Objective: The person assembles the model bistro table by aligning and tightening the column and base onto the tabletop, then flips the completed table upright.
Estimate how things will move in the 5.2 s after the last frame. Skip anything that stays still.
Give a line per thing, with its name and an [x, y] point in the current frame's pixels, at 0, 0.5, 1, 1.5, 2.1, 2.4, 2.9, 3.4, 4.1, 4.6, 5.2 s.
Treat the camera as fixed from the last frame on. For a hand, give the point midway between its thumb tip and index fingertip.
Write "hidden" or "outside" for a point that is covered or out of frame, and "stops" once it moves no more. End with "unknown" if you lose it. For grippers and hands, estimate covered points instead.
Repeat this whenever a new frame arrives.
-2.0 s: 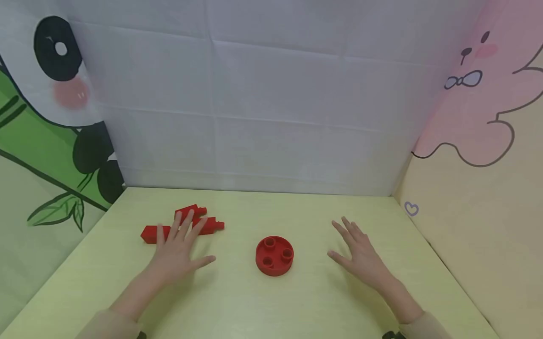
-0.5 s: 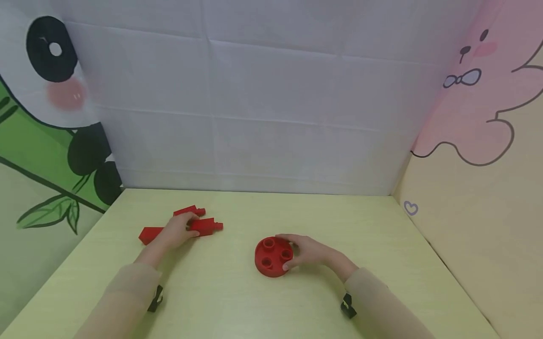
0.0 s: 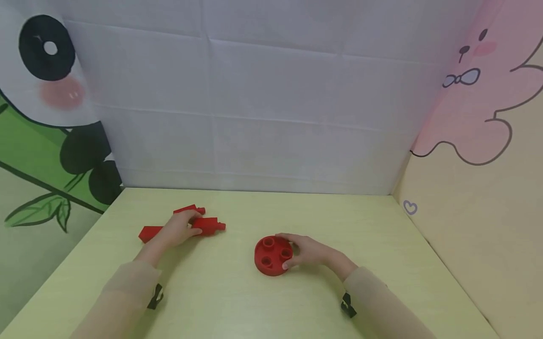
red table leg with threaded tip: [208, 226] [218, 223] [242, 235] [260, 243] [264, 249] [263, 248] [261, 247] [264, 248] [267, 242] [265, 247] [266, 252]
left hand: [195, 223] [210, 219] [235, 229] [258, 241] [264, 248] [266, 246] [258, 244] [261, 242] [264, 238] [267, 245] [270, 252]

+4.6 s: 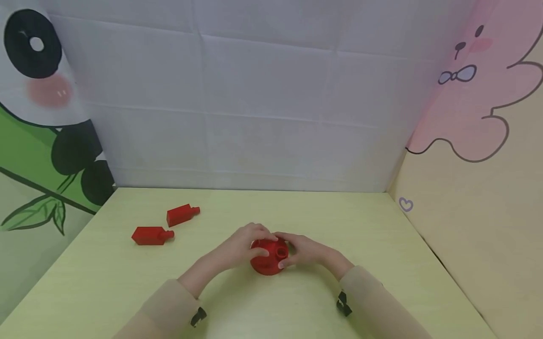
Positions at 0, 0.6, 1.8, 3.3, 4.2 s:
left hand: [265, 245] [269, 252] [253, 253] [258, 240] [263, 238]

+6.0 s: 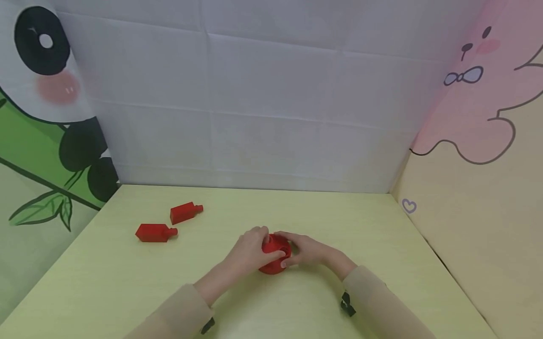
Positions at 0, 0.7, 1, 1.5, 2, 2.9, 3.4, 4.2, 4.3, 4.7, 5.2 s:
round red tabletop with three sockets: [274, 254] [273, 253] [273, 254] [271, 255] [271, 255] [269, 255] [271, 250] [269, 248] [269, 248] [272, 244] [274, 242]
red table leg with threaded tip: [269, 248] [262, 251] [262, 250] [262, 251] [260, 249] [264, 251] [277, 248] [286, 245] [287, 244] [290, 236] [291, 230]
red table leg with threaded tip: [155, 233] [155, 233] [155, 233] [155, 233] [155, 233] [156, 234] [165, 230] [200, 217] [207, 217] [239, 220] [255, 223]
left hand: [268, 249] [260, 249] [260, 247] [207, 226] [159, 221] [141, 235] [150, 228] [189, 214] [197, 214] [228, 217] [253, 222]
right hand: [269, 248] [270, 248] [270, 247] [261, 244] [248, 246] [248, 249] [258, 251] [269, 248] [271, 245] [280, 234] [283, 228]

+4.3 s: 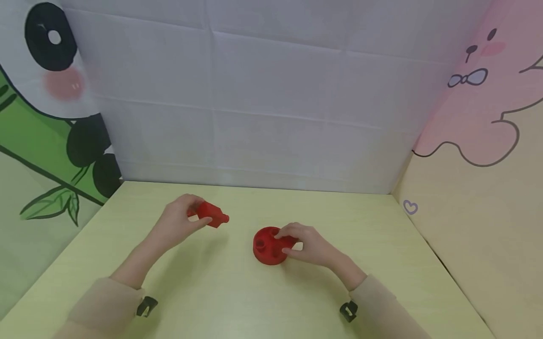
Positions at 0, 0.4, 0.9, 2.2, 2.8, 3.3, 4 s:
red table leg with threaded tip: [288, 242] [291, 234] [293, 229] stops
red table leg with threaded tip: [211, 215] [242, 219] [258, 222] [272, 233] [275, 229] [276, 230] [265, 236]
left hand: [201, 212] [231, 215] [255, 221] [271, 227] [274, 226] [274, 230] [261, 235]
right hand: [272, 243] [282, 233] [285, 227] stops

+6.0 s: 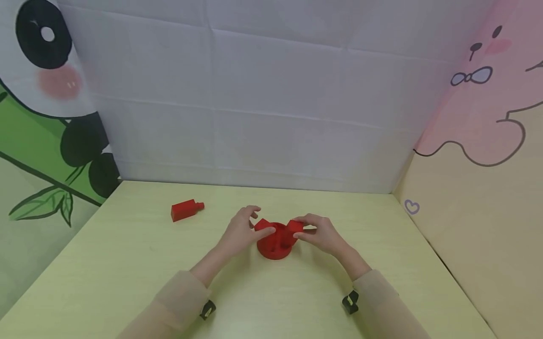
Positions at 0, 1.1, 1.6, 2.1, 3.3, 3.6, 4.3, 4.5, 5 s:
left hand: [261, 219] [267, 226] [270, 224] [271, 228] [272, 234] [270, 235] [264, 232] [264, 229] [263, 234]

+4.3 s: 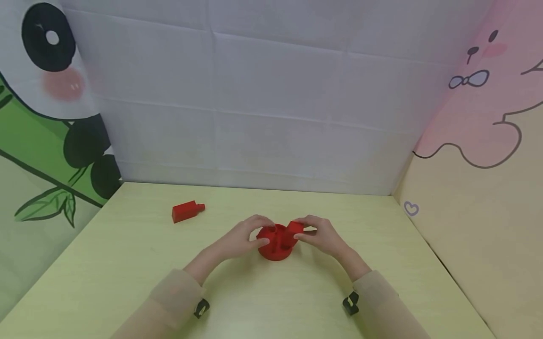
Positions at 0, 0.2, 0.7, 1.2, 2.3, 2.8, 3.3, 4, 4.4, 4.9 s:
red table leg with threaded tip: [294, 231] [293, 230] [294, 231] [293, 231] [293, 230] [293, 230] [295, 229] [292, 224] [286, 221] [280, 220]
red table leg with threaded tip: [266, 235] [265, 234] [266, 235] [266, 236] [265, 238] [265, 238] [267, 238] [271, 243] [276, 242] [278, 242]
red table leg with threaded tip: [187, 211] [187, 211] [187, 211] [187, 211] [187, 211] [187, 211] [186, 210] [189, 210] [194, 207] [207, 208]
left hand: [264, 233] [264, 230] [263, 235] [263, 235] [200, 197] [179, 202] [173, 210] [177, 208] [183, 203] [199, 202]
right hand: [286, 230] [287, 230] [286, 230] [286, 230] [272, 232] [261, 233] [258, 236] [264, 241] [269, 241] [274, 242]

